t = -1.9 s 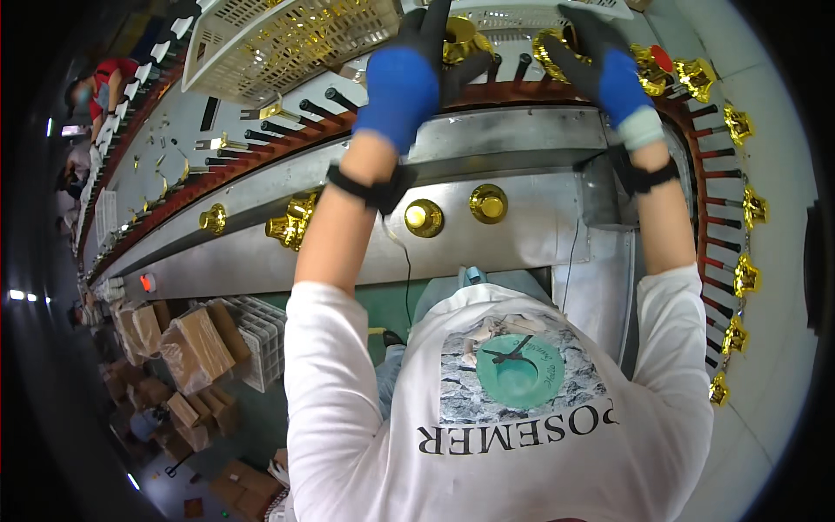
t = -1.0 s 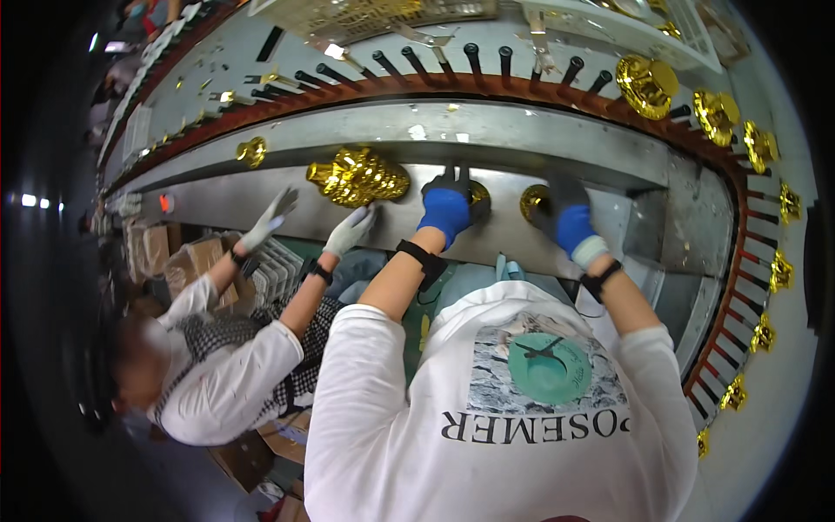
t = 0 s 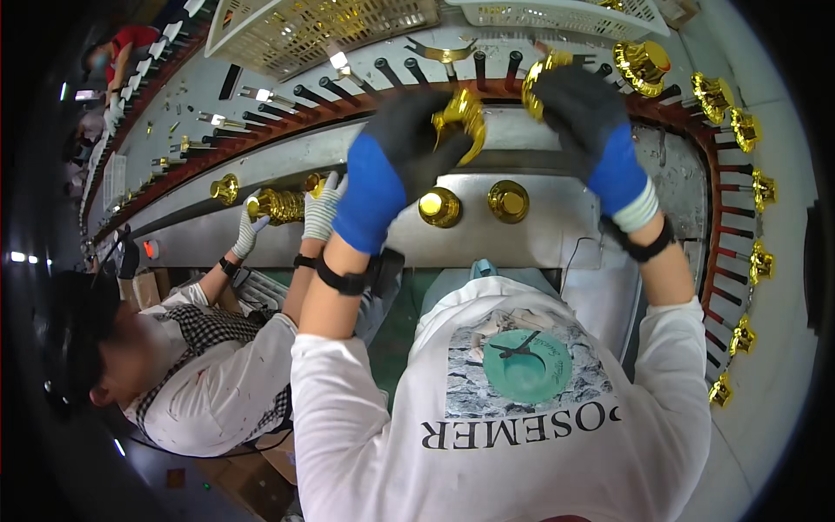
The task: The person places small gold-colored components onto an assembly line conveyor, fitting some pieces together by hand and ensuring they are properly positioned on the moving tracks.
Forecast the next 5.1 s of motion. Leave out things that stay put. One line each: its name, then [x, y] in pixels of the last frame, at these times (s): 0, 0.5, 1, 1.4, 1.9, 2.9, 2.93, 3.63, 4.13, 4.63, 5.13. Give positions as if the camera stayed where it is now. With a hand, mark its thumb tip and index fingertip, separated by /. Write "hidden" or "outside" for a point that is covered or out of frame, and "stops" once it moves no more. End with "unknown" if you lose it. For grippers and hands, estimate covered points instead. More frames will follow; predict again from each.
gold cup-shaped part: [459, 127] [446, 205] [456, 207] [456, 207] hidden hidden hidden hidden hidden hidden hidden
gold cup-shaped part: [548, 86] [510, 200] [525, 198] [525, 198] hidden hidden hidden hidden hidden hidden hidden
gold cup-shaped part: [642, 67] [642, 67] [543, 37] [464, 169] [460, 210] hidden hidden hidden hidden hidden hidden
gold cup-shaped part: [711, 97] [711, 97] [628, 55] [552, 171] [521, 200] hidden hidden hidden hidden hidden hidden
gold cup-shaped part: hidden [728, 100] [728, 100] [728, 100] [728, 100] [471, 198] [470, 197] [487, 197] hidden hidden hidden
gold cup-shaped part: hidden hidden [734, 103] [734, 103] [734, 103] [544, 191] [543, 191] [553, 194] hidden hidden hidden
gold cup-shaped part: hidden hidden hidden [674, 72] [674, 72] [674, 72] [674, 72] [596, 60] [454, 194] [456, 199] [460, 206]
gold cup-shaped part: hidden hidden hidden hidden [731, 100] [731, 100] [731, 100] [658, 75] [548, 191] [539, 201] [539, 201]
gold cup-shaped part: hidden hidden hidden hidden hidden hidden hidden [716, 96] [716, 96] [716, 96] [593, 66]
gold cup-shaped part: hidden hidden hidden hidden hidden hidden hidden [770, 134] [770, 134] [770, 134] [671, 86]
left hand: [466, 132]/[451, 97] [455, 209]/[435, 171] [568, 33]/[545, 8] [471, 169]/[457, 141] [486, 178]/[474, 137] [463, 200]/[447, 170] [462, 201]/[446, 170] [619, 61]/[604, 33] [456, 189]/[443, 165] [516, 173]/[508, 119] [614, 69]/[598, 45]
right hand: [554, 111]/[539, 88] [506, 201]/[505, 176] [620, 37]/[628, 21] [551, 172]/[547, 142] [572, 153]/[582, 122] [535, 201]/[537, 170] [531, 198]/[533, 168] [653, 64]/[661, 44] [540, 191]/[547, 162] [640, 144]/[649, 117] [649, 65]/[659, 44]

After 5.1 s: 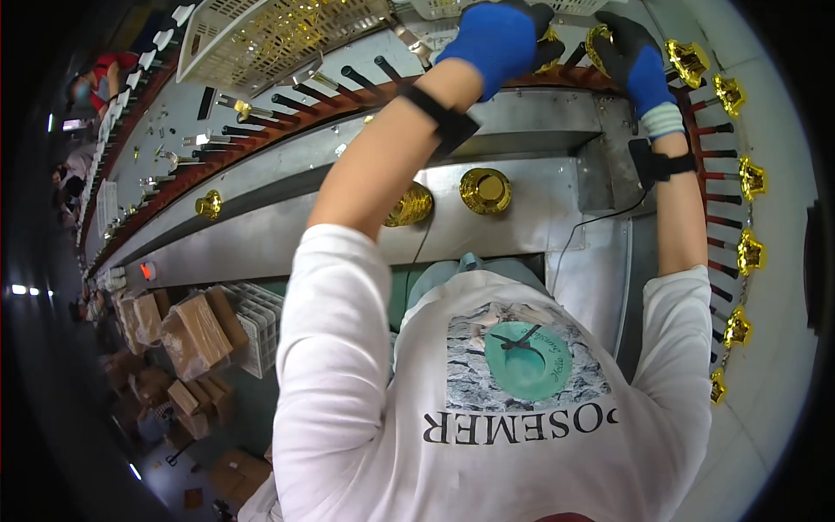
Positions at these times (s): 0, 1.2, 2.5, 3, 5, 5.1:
gold cup-shaped part: [544, 47] [355, 212] [224, 228] hidden hidden hidden
gold cup-shaped part: [603, 48] [430, 193] [255, 209] hidden hidden hidden
stack of gold cups: [412, 204] [362, 210] [233, 228] hidden hidden hidden
stack of gold cups: [485, 192] [452, 195] [317, 206] [317, 206] hidden hidden
gold cup-shaped part: hidden [550, 35] [550, 35] [319, 71] [379, 200] [379, 200]
gold cup-shaped part: hidden [610, 33] [610, 33] [388, 53] [461, 187] [461, 187]
left hand: [556, 46]/[539, 23] [367, 215]/[350, 200] [285, 230]/[282, 214] [316, 60]/[296, 48] [366, 58]/[329, 18] [366, 53]/[337, 16]
right hand: [600, 36]/[610, 13] [422, 213]/[443, 166] [308, 166]/[292, 141] [350, 50]/[348, 21] [436, 97]/[431, 58] [425, 57]/[420, 19]

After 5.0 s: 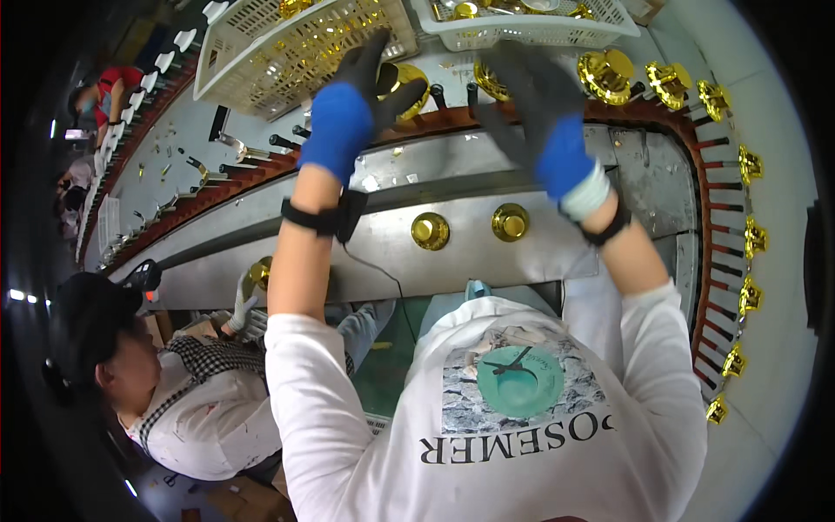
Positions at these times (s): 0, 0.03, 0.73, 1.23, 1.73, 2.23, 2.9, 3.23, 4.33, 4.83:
gold cup-shaped part: [403, 90] [403, 87] [442, 225] [442, 226] hidden hidden hidden hidden hidden hidden
gold cup-shaped part: [494, 76] [494, 76] [513, 216] [526, 218] hidden hidden hidden hidden hidden hidden
gold cup-shaped part: [605, 74] [605, 74] [605, 74] [474, 67] [444, 223] [432, 243] hidden hidden hidden hidden
gold cup-shaped part: [668, 84] [668, 84] [668, 84] [552, 63] [533, 219] [519, 236] hidden hidden hidden hidden
gold cup-shaped part: hidden hidden [686, 82] [686, 82] [686, 82] [686, 82] [430, 228] [436, 226] hidden hidden
gold cup-shaped part: hidden hidden [740, 111] [740, 111] [740, 111] [740, 111] [519, 228] [519, 228] hidden hidden
gold cup-shaped part: hidden hidden hidden hidden [651, 82] [651, 82] [651, 82] [651, 82] [448, 223] hidden
gold cup-shaped part: hidden hidden hidden hidden hidden [694, 91] [694, 91] [694, 91] [530, 222] [552, 223]
gold cup-shaped part: hidden hidden hidden hidden hidden hidden hidden [721, 104] [721, 104] [627, 66]
gold cup-shaped part: hidden hidden hidden hidden hidden hidden hidden hidden [706, 98] [661, 77]
left hand: [420, 84]/[385, 37] [419, 78]/[391, 37] [449, 227]/[432, 200] [481, 65]/[454, 19] [441, 222]/[427, 195] [501, 144]/[476, 82] [436, 225]/[422, 198] [457, 218]/[440, 174] [440, 229]/[415, 202] [642, 82]/[628, 50]
right hand: [487, 130]/[487, 92] [482, 90]/[481, 52] [506, 217]/[504, 194] [534, 51]/[539, 24] [519, 218]/[517, 189] [583, 91]/[600, 51] [516, 225]/[511, 198] [538, 199]/[542, 158] [521, 234]/[522, 199] [653, 64]/[665, 46]

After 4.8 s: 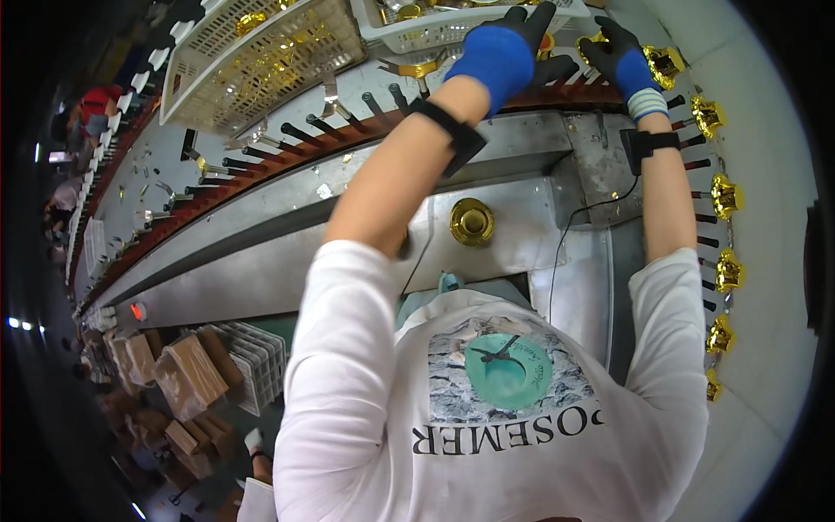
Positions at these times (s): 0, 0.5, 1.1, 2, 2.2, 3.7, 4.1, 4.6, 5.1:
gold cup-shaped part: [540, 47] [391, 210] [415, 234] hidden hidden hidden hidden hidden hidden
gold cup-shaped part: [598, 54] [505, 197] [484, 213] hidden hidden hidden hidden hidden hidden
gold cup-shaped part: [661, 65] [661, 65] [661, 65] [439, 216] [439, 222] [237, 263] [201, 285] hidden hidden
gold cup-shaped part: [706, 116] [706, 116] [706, 116] [527, 207] [516, 211] [252, 252] [217, 273] hidden hidden
stack of gold cups: [396, 234] [396, 234] [396, 234] [396, 234] [396, 234] [253, 256] [203, 283] hidden hidden
stack of gold cups: [471, 222] [471, 222] [471, 222] [471, 222] [471, 222] [273, 244] [262, 260] stops
gold cup-shaped part: hidden hidden hidden [653, 68] [653, 68] [653, 68] [653, 68] [334, 142] [401, 222]
gold cup-shaped part: hidden hidden hidden [673, 75] [673, 75] [673, 75] [673, 75] [344, 155] [452, 211]
left hand: [561, 61]/[542, 31] [402, 207]/[384, 182] [473, 158]/[456, 105] [419, 213]/[398, 187] [428, 223]/[403, 197] [249, 270]/[230, 274] [277, 200]/[256, 171] [336, 151]/[317, 122] [408, 220]/[393, 206]
right hand: [587, 41]/[600, 21] [512, 198]/[510, 162] [592, 75]/[618, 45] [517, 213]/[509, 190] [504, 219]/[497, 189] [274, 265]/[271, 221] [371, 68]/[372, 26] [391, 144]/[397, 116] [451, 213]/[453, 195]

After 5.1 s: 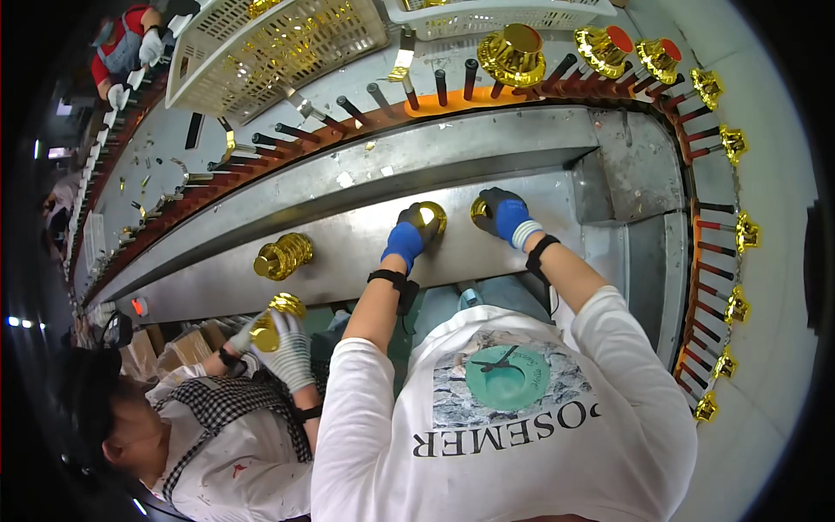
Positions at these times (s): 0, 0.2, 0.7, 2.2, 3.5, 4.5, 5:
gold cup-shaped part: [511, 55] [511, 55] [457, 121] [440, 225] hidden hidden hidden
gold cup-shaped part: [603, 51] [603, 51] [551, 110] [497, 218] hidden hidden hidden
gold cup-shaped part: [659, 59] [659, 59] [659, 59] [454, 133] [441, 226] hidden hidden
gold cup-shaped part: [707, 87] [707, 87] [707, 87] [540, 95] [499, 218] hidden hidden
gold cup-shaped part: hidden hidden [695, 91] [695, 91] [473, 85] [444, 227] [444, 227]
gold cup-shaped part: hidden hidden hidden [675, 73] [563, 73] [503, 218] [503, 218]
gold cup-shaped part: hidden hidden hidden hidden [641, 71] [572, 56] [471, 151]
gold cup-shaped part: hidden hidden hidden hidden [687, 78] [636, 65] [553, 121]
left hand: [432, 218]/[416, 202] [453, 171]/[432, 142] [457, 130]/[439, 93] [442, 145]/[432, 111] [480, 80]/[459, 49] [575, 56]/[560, 19] [473, 162]/[461, 128]
right hand: [479, 210]/[480, 192] [529, 125]/[532, 103] [545, 118]/[551, 87] [533, 109]/[536, 74] [560, 67]/[566, 39] [619, 35]/[631, 18] [550, 136]/[546, 103]

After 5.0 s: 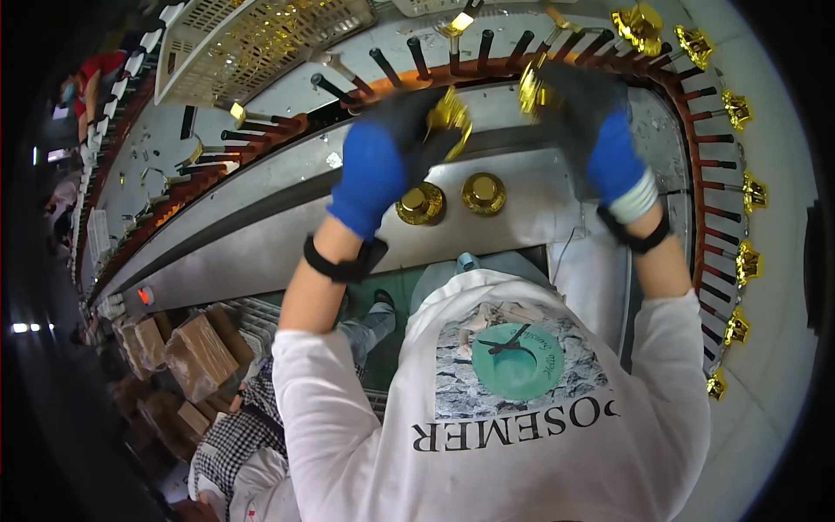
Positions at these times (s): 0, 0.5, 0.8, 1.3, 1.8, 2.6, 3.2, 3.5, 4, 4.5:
gold cup-shaped part: [447, 123] [432, 202] [428, 204] [428, 204] hidden hidden hidden hidden hidden hidden
gold cup-shaped part: [538, 89] [491, 195] [491, 195] [491, 195] hidden hidden hidden hidden hidden hidden
gold cup-shaped part: [638, 29] [638, 29] [638, 29] [526, 39] [432, 199] [451, 200] hidden hidden hidden hidden
gold cup-shaped part: [694, 46] [694, 46] [694, 46] [608, 31] [486, 192] [514, 192] hidden hidden hidden hidden
gold cup-shaped part: hidden hidden hidden [671, 40] [671, 40] [548, 49] [430, 197] [420, 200] stops
gold cup-shaped part: hidden hidden hidden [720, 72] [720, 72] [634, 39] [487, 190] stops
gold cup-shaped part: hidden hidden hidden hidden [735, 76] [735, 76] [735, 76] [735, 76] [456, 85] hidden
left hand: [454, 134]/[441, 99] [439, 197]/[418, 163] [566, 65]/[555, 16] [523, 67]/[506, 27] [431, 203]/[418, 175] [552, 73]/[543, 32] [438, 192]/[418, 163] [429, 194]/[411, 165] [413, 221]/[396, 200] [410, 220]/[393, 199]
right hand: [539, 106]/[534, 70] [490, 179]/[494, 139] [642, 17]/[658, 3] [591, 38]/[602, 13] [480, 196]/[479, 166] [622, 41]/[631, 17] [484, 189]/[478, 164] [602, 1]/outside [498, 74]/[449, 39] [569, 10]/outside

